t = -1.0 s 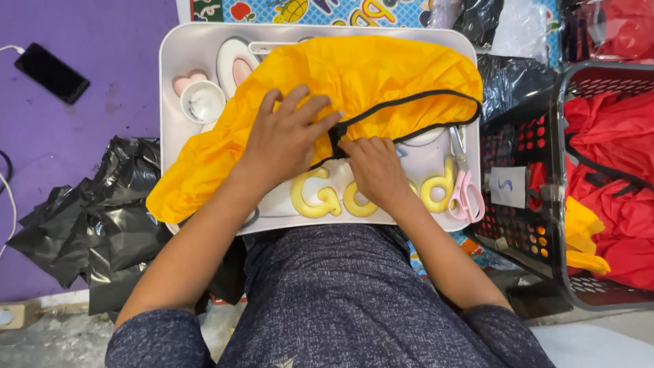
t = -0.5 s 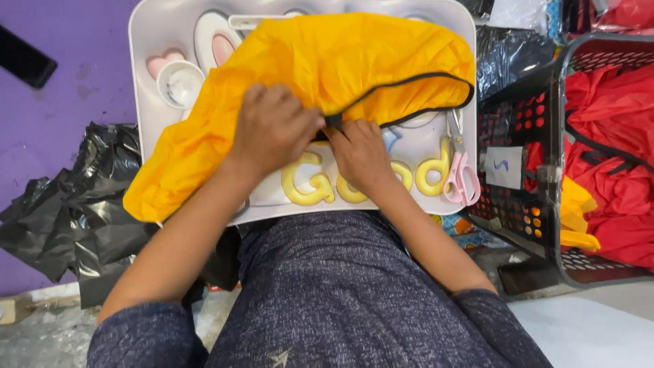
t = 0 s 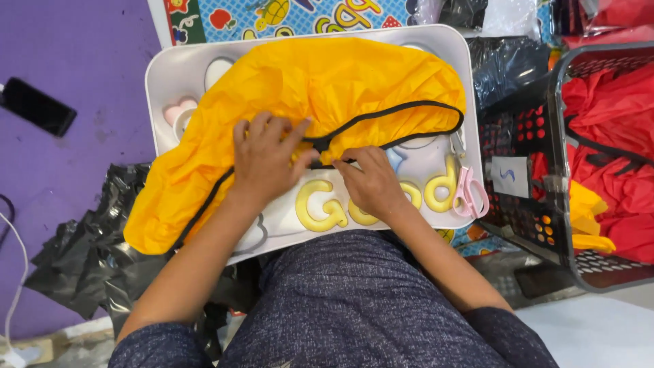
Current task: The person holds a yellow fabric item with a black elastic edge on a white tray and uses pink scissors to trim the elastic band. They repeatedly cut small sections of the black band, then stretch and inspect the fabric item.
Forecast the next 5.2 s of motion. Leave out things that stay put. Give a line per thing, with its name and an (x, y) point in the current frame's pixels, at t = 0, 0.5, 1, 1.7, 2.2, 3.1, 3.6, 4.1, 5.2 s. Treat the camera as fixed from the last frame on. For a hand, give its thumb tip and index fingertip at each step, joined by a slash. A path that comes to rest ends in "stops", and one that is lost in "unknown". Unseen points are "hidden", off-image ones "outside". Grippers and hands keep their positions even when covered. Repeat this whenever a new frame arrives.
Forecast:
yellow fabric cover with black elastic edge: (296, 104) (292, 102) (262, 117) (258, 119) (253, 120) (232, 119) (246, 120) (247, 129) (271, 117)
left hand: (316, 151)/(310, 123) (296, 155)/(299, 147) (252, 163)/(258, 154) (323, 163)/(332, 158) (367, 174)/(376, 168) (366, 174)/(374, 173) (315, 166)/(321, 155) (320, 170)/(330, 169) (350, 156)/(365, 156)
right hand: (341, 165)/(334, 163) (436, 117)/(458, 107) (419, 151)/(425, 143) (402, 160)/(407, 154) (399, 161)/(409, 159) (375, 152)/(378, 125) (369, 163)/(376, 128) (421, 156)/(434, 140) (374, 178)/(384, 157)

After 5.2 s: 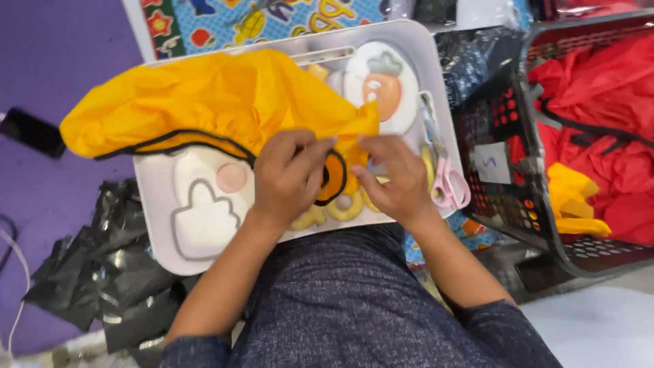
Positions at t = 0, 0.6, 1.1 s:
yellow fabric cover with black elastic edge: (235, 107) (255, 90) (280, 140)
left hand: (321, 143)/(335, 141) (195, 98)/(187, 95) (223, 112)/(243, 112)
right hand: (350, 165)/(358, 142) (461, 96)/(461, 75) (414, 96)/(411, 95)

